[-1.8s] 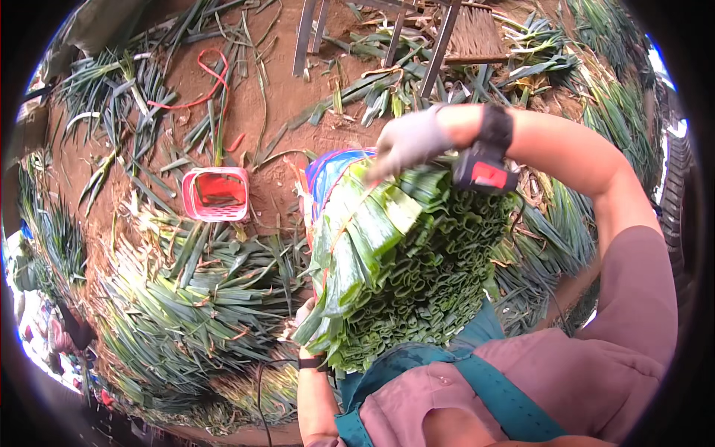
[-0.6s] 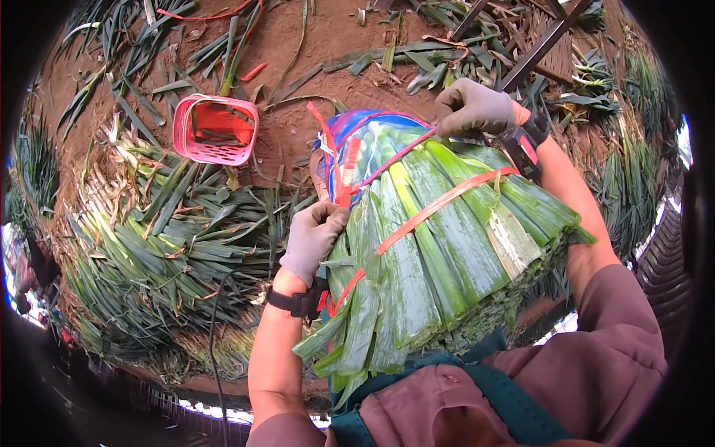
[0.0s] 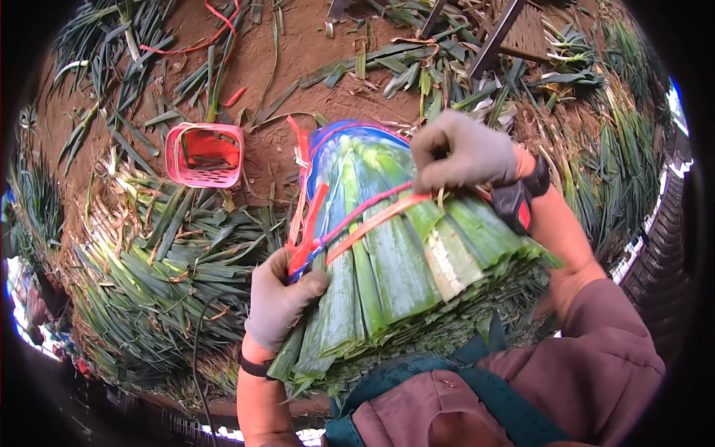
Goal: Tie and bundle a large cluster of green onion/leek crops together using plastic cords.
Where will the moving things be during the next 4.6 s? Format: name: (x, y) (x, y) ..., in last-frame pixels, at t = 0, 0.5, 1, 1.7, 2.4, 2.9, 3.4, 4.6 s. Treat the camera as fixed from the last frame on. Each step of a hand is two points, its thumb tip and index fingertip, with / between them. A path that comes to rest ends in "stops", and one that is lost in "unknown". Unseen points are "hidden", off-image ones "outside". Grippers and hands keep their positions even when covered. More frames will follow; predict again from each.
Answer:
bundle of trimmed leeks: (402, 251) (397, 277) (373, 265) (395, 263) (382, 260) (402, 271) (374, 276) (440, 294)
blue mesh bag: (352, 173) (396, 136) (405, 161) (443, 177) (432, 171) (448, 174) (420, 180) hidden
long red plastic cord: (378, 219) (378, 219) (378, 219) (378, 219) (449, 241) (475, 249) (430, 249) (506, 363)
left hand: (321, 274)/(313, 268) (417, 182)/(419, 168) (421, 198)/(409, 187) (432, 188)/(396, 194) (403, 118)/(374, 129) (427, 118)/(388, 127) (382, 84)/(355, 112) (479, 182)/(483, 130)
right hand: (426, 188)/(439, 183) (439, 213)/(421, 217) (444, 210)/(440, 208) (472, 227)/(467, 229) (436, 237)/(429, 233) (490, 242)/(486, 241) (455, 269)/(441, 248) (494, 401)/(480, 401)

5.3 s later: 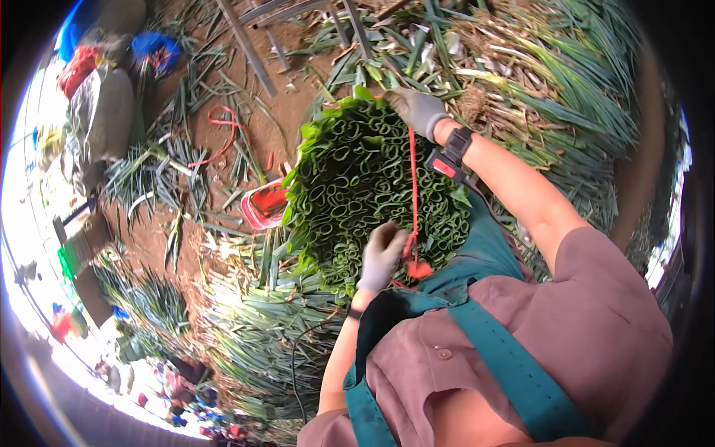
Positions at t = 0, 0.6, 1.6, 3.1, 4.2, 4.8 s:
bundle of trimmed leeks: (366, 190) (379, 195) (388, 189) (356, 199) stops
long red plastic cord: (414, 212) (251, 367) (195, 264) (311, 225) (251, 274) (263, 204)
left hand: (404, 232)/(392, 224) (215, 386)/(224, 385) (191, 301)/(197, 298) (355, 298)/(347, 285) (258, 283)/(254, 290) (253, 323)/(255, 323)
right hand: (382, 94)/(390, 92) (401, 107)/(404, 91) (414, 104)/(416, 90) (283, 170)/(282, 162) (279, 252)/(278, 245) (185, 27)/(186, 18)

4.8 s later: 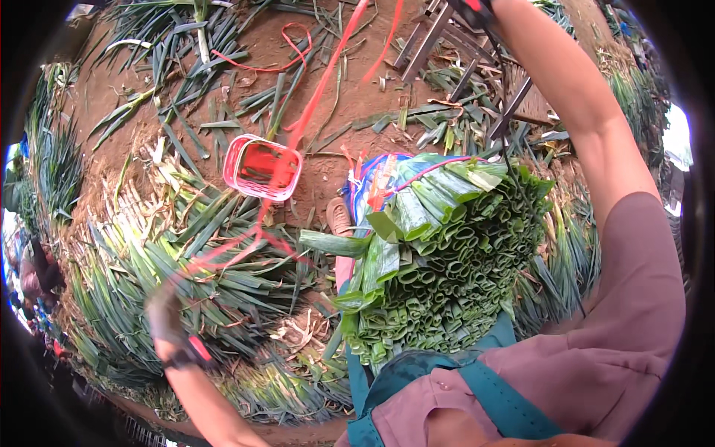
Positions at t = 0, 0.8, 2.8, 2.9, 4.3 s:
bundle of trimmed leeks: (441, 251) (441, 251) (450, 242) (452, 241) (418, 275)
blue mesh bag: (380, 181) (366, 171) (409, 167) (414, 165) (361, 227)
long red plastic cord: (285, 162) (295, 56) stops
red plastic drawstring: (377, 199) (388, 205) (313, 225) (314, 224) (329, 146)
left hand: (160, 289)/(162, 289) (389, 214)/(384, 205) (316, 222)/(336, 261) (317, 221)/(335, 263) (378, 216)/(380, 213)
right hand: outside (402, 197)/(406, 189) (439, 173)/(441, 167) (438, 174)/(440, 169) (313, 178)/(335, 192)

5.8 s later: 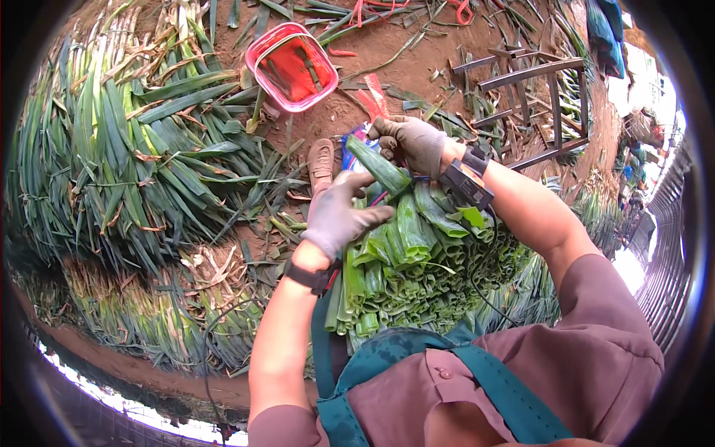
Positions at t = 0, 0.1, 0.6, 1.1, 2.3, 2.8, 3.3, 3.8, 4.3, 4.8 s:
bundle of trimmed leeks: (416, 248) (417, 250) (414, 242) (413, 246) (408, 243) (425, 245) (429, 251) (444, 242) (441, 232) (449, 243)
blue mesh bag: (357, 151) (355, 155) (384, 138) (358, 150) (369, 185) (448, 149) (427, 158) (416, 173) (409, 167) (418, 169)
red plastic drawstring: (378, 106) (380, 106) (391, 108) (373, 113) (360, 108) (359, 120) (371, 191) (517, 138) (528, 131) (526, 136)
left hand: (377, 205)/(371, 181) (388, 196)/(391, 178) (376, 158)/(381, 153) (388, 196)/(397, 190) (343, 233)/(347, 232) (368, 211)/(359, 212) (369, 234)/(364, 236) (380, 246)/(374, 236) (381, 229)/(378, 226) (371, 242)/(380, 241)
right hand: (376, 119)/(372, 134) (380, 119)/(375, 133) (388, 120)/(385, 130) (371, 133)/(368, 143) (364, 133)/(362, 149) (363, 145)/(362, 165) (396, 209)/(398, 231) (527, 152)/(527, 177) (535, 147)/(531, 171) (531, 150)/(524, 177)

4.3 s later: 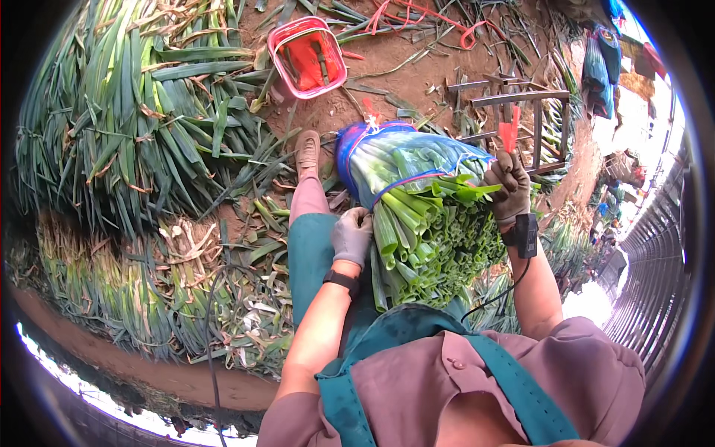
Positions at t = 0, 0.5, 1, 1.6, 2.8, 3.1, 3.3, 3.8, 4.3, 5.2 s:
bundle of trimmed leeks: (425, 218) (432, 225) (458, 255) (431, 244) (507, 225) (503, 215) (485, 232) (461, 232) stops
blue mesh bag: (402, 156) (412, 156) (457, 194) (429, 178) (472, 169) (470, 163) (479, 174) (457, 168) (461, 175) (466, 173)
red plastic drawstring: (509, 134) (507, 136) (500, 206) (482, 188) (450, 233) (434, 238) (465, 197) (457, 192) (440, 229) (435, 196)
left hand: (366, 216)/(362, 213) (357, 224)/(366, 223) (349, 224)/(345, 221) (375, 216)/(368, 212) (423, 224)/(431, 201) (431, 211)/(434, 203) (472, 206)/(468, 228) (466, 197)/(455, 232) (444, 232)/(439, 262) (438, 204)/(431, 240)
right hand: (514, 148)/(509, 166) (511, 148)/(504, 169) (504, 208)/(496, 232) (485, 194)/(480, 215) (495, 257)/(488, 250) (480, 247)/(471, 226) (483, 180)/(477, 165) (459, 191)/(454, 183) (465, 202)/(459, 199) (463, 206)/(461, 207)

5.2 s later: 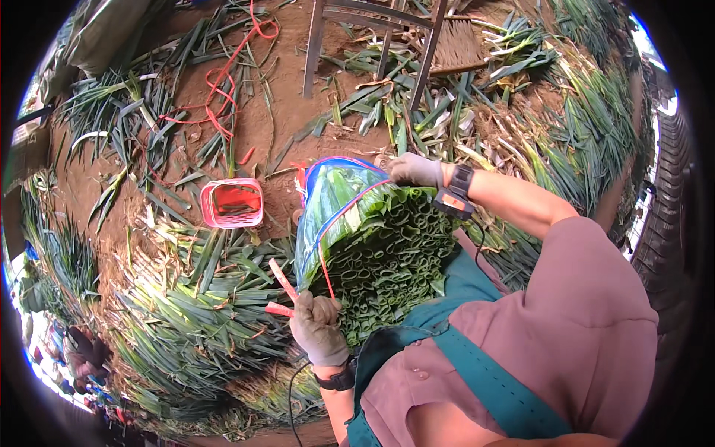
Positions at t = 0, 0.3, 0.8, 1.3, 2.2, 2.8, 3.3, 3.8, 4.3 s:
bundle of trimmed leeks: (378, 244) (369, 254) (374, 244) (372, 241) (368, 234) (344, 221) (374, 236) (375, 243) (382, 242)
blue mesh bag: (333, 196) (337, 197) (351, 174) (358, 162) (362, 151) (398, 163) (380, 154) (364, 159) (370, 163)
red plastic drawstring: (290, 296) (291, 288) (267, 306) (269, 293) (259, 266) (260, 235) (267, 262) (281, 283) (276, 287)
left hand: (299, 294)/(314, 319) (304, 290)/(319, 317) (269, 309)/(284, 336) (269, 297)/(285, 323) (260, 266)/(276, 273) (247, 244)/(260, 263) (261, 272)/(276, 283) (272, 291)/(284, 313) (266, 294)/(283, 328)
right hand: (392, 181)/(394, 181) (406, 216)/(412, 208) (415, 183)/(410, 177) (406, 181)/(400, 177) (442, 179)/(437, 181) (391, 193)/(389, 188) (430, 218)/(428, 221) (397, 173)/(393, 168) (406, 195)/(413, 197)

